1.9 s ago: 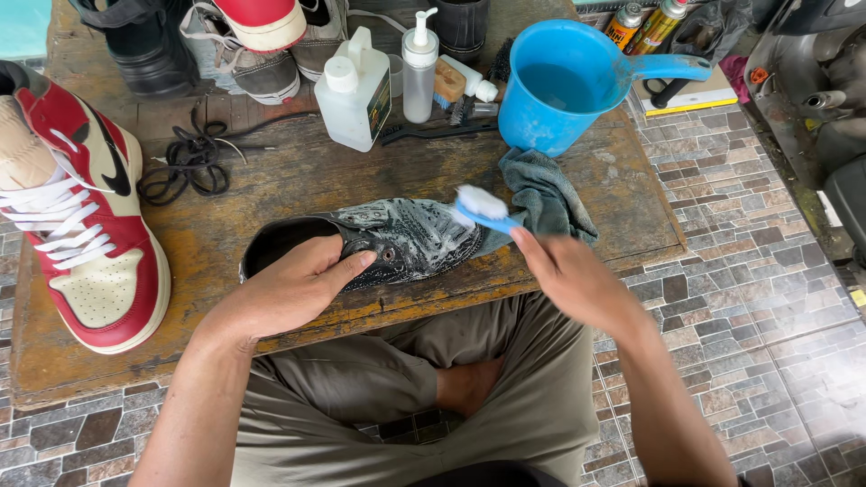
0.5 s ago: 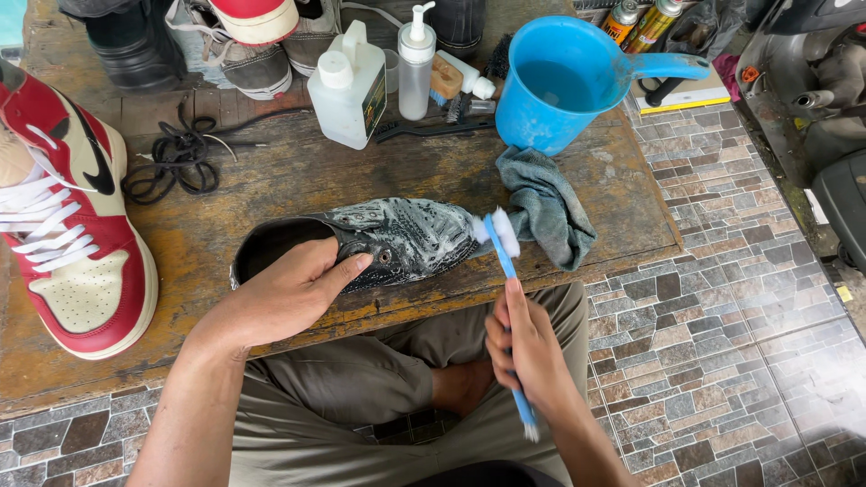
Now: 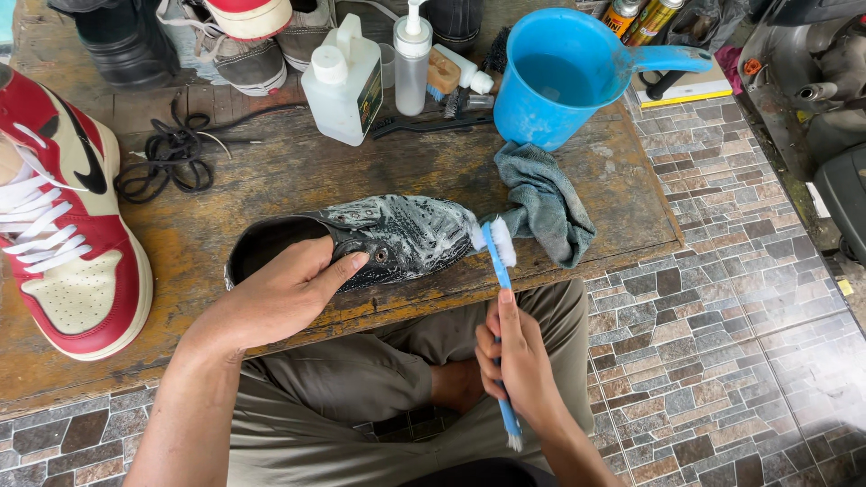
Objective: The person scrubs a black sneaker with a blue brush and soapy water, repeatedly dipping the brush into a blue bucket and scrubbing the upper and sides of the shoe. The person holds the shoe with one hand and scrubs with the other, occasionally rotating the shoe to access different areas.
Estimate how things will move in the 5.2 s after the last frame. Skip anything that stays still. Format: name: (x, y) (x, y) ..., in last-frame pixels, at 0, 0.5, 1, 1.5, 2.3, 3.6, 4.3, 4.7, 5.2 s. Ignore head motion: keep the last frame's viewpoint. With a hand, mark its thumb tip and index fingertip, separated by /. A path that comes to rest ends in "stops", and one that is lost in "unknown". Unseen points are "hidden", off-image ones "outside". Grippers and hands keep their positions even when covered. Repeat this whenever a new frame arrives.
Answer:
black soapy shoe: (368, 241) (355, 232) (352, 231) (350, 232) (344, 240) (335, 232) (330, 228) stops
blue brush with white bristles: (503, 281) (479, 262) (458, 273) (478, 279) (506, 224) (488, 234) (459, 259) (460, 256) (466, 254)
left hand: (364, 257)/(306, 277) (337, 238)/(331, 282) (350, 239)/(306, 268) (350, 240)/(307, 269) (299, 199)/(310, 234) (292, 186)/(290, 224) (293, 185)/(296, 220) stops
right hand: (505, 289)/(497, 332) (488, 268)/(469, 309) (457, 277)/(452, 321) (474, 297)/(466, 338) (508, 239)/(501, 297) (482, 249)/(482, 301) (451, 273)/(469, 313) (461, 258)/(467, 303) (445, 276)/(462, 317)

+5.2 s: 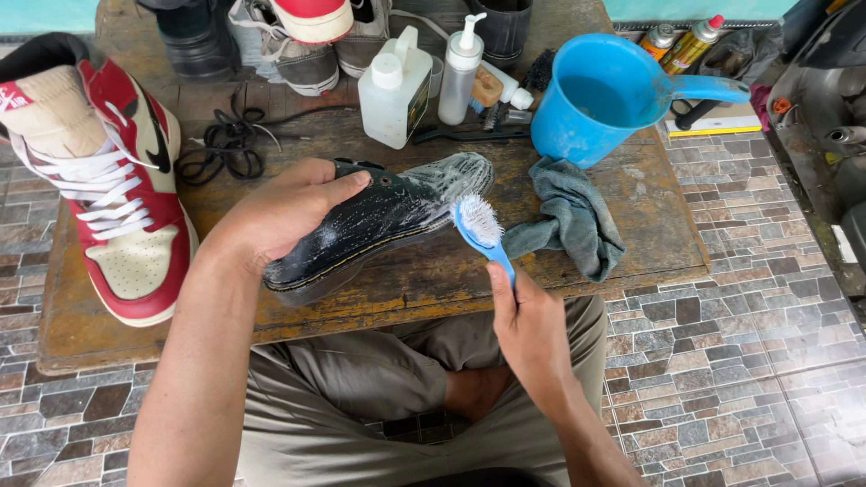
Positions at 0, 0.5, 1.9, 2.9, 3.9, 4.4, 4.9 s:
black soapy shoe: (376, 221) (375, 218) (364, 214) (364, 216) (384, 231) (399, 228) (397, 227)
blue brush with white bristles: (501, 260) (492, 262) (449, 260) (456, 267) (463, 256) (494, 266) (486, 261)
left hand: (346, 181)/(345, 213) (347, 181)/(345, 211) (342, 170)/(330, 204) (347, 169)/(331, 203) (352, 192)/(367, 218) (378, 224)/(382, 258) (385, 227)/(377, 262)
right hand: (480, 278)/(491, 320) (472, 279)/(480, 322) (439, 272)/(449, 311) (453, 273)/(462, 310) (463, 261)/(465, 310) (494, 275)/(506, 328) (493, 260)/(503, 314)

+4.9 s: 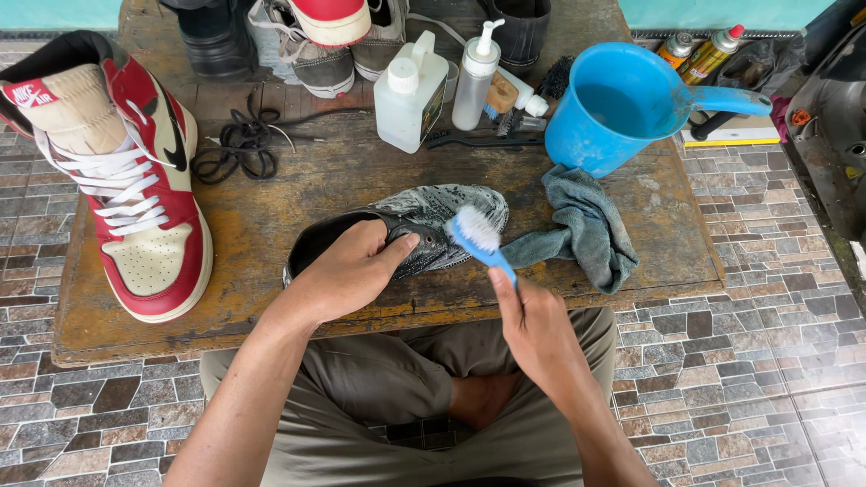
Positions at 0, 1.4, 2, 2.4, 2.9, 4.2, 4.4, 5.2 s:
black soapy shoe: (413, 229) (408, 231) (390, 244) (391, 241) (391, 232) (396, 235) (395, 234) (403, 236)
blue brush with white bristles: (501, 265) (526, 284) (456, 281) (463, 278) (449, 290) (469, 265) (481, 292) (481, 261)
left hand: (401, 228)/(392, 263) (406, 216)/(379, 215) (375, 177)/(392, 174) (380, 178)/(392, 183) (375, 167)/(386, 184) (382, 170)/(388, 184) (387, 168)/(395, 183) (396, 180)/(397, 191)
right hand: (508, 265)/(516, 320) (515, 299)/(529, 342) (450, 292)/(463, 324) (450, 299)/(452, 319) (439, 305)/(449, 326) (463, 284)/(463, 305) (479, 301)/(481, 336) (472, 278)/(500, 316)

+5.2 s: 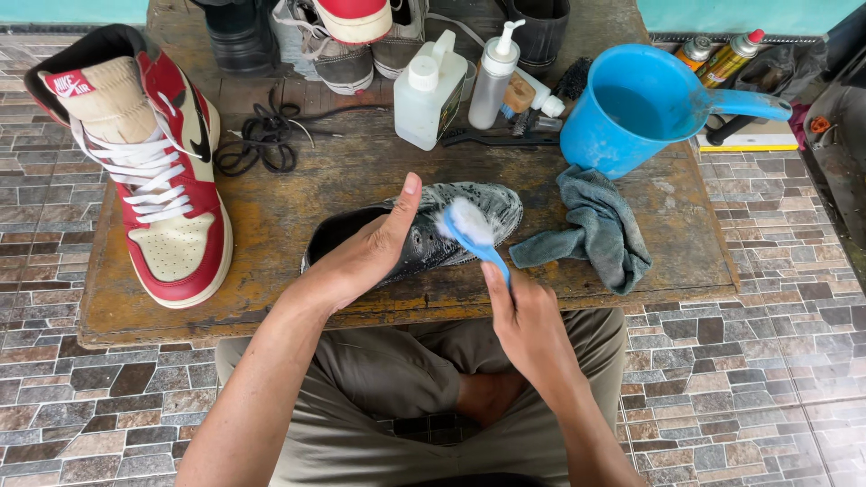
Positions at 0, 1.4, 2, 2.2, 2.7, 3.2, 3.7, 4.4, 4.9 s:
black soapy shoe: (419, 233) (436, 227) (434, 226) (434, 228) (438, 229) (433, 223) (430, 238) (424, 244) (423, 241)
blue brush with white bristles: (494, 260) (697, 99) (664, 96) (666, 94) (718, 93) (730, 105) (733, 107) (482, 244) (471, 234)
left hand: (416, 177)/(413, 189) (423, 219)/(431, 238) (417, 224)/(425, 239) (414, 222)/(425, 239) (422, 220)/(409, 253) (410, 192)/(384, 199) (411, 204)/(383, 192) (410, 208)/(440, 210) (415, 200)/(426, 202)
right hand: (485, 277)/(512, 315) (690, 106)/(698, 84) (659, 100)/(668, 97) (661, 98)/(670, 98) (699, 108)/(708, 103) (719, 111)/(741, 126) (720, 116)/(742, 158) (479, 253)/(488, 277) (468, 241)/(483, 267)

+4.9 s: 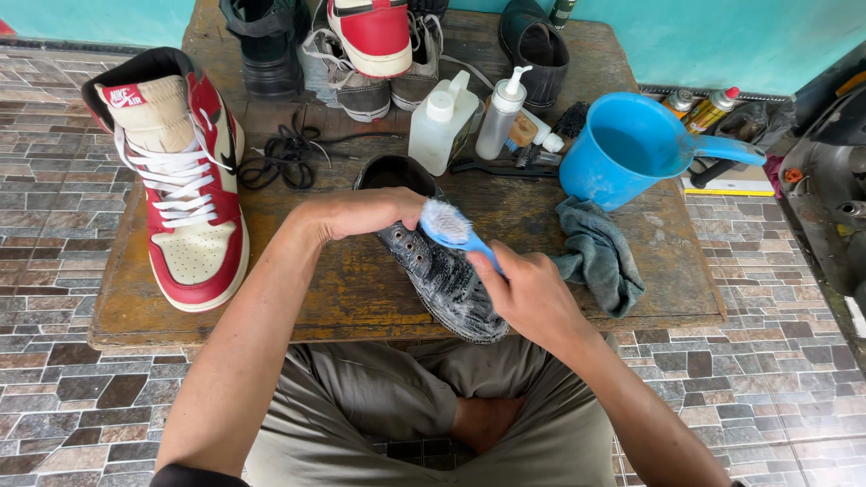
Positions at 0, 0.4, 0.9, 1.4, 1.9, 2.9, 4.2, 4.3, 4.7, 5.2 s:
blue brush with white bristles: (482, 250) (499, 274) (508, 272) (529, 274) (503, 257) (488, 241) (542, 262) (508, 257) (507, 261) (571, 287)
left hand: (429, 219)/(437, 223) (424, 219)/(433, 223) (430, 216)/(439, 219) (452, 201)/(449, 212) (456, 196)/(448, 200) (463, 170)/(415, 210) (459, 198)/(402, 208) (448, 193)/(435, 231) (452, 184)/(433, 215) (464, 209)/(428, 222)
right hand: (479, 257)/(491, 282) (494, 274)/(506, 305) (502, 283)/(517, 290) (536, 277)/(532, 313) (499, 263)/(502, 287) (491, 252)/(493, 274) (545, 269)/(539, 294) (511, 260)/(504, 286) (502, 270)/(517, 291) (565, 293)/(574, 326)

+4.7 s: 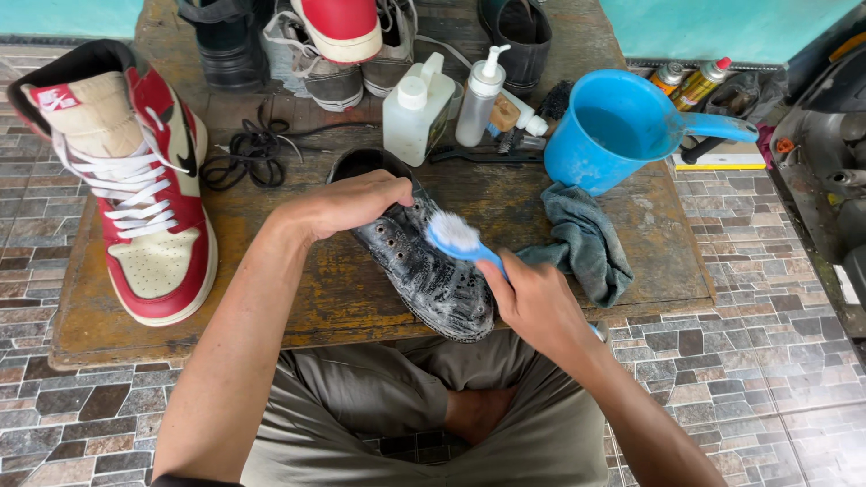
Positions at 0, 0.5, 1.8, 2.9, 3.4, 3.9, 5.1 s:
black soapy shoe: (414, 248) (424, 252) (436, 288) (431, 274) stops
blue brush with white bristles: (490, 257) (557, 282) (504, 307) (531, 288) (519, 286) (522, 280) (528, 291)
left hand: (426, 179)/(411, 211) (441, 205)/(402, 222) (448, 264)/(457, 269) (450, 249)/(464, 224) (458, 261)/(466, 240) (426, 253)/(462, 259) (425, 249)/(487, 239)
right hand: (485, 266)/(502, 287) (551, 289)/(561, 323) (505, 316)/(500, 331) (515, 303)/(509, 339) (508, 310)/(503, 330) (506, 304)/(522, 316) (511, 313)/(524, 332)

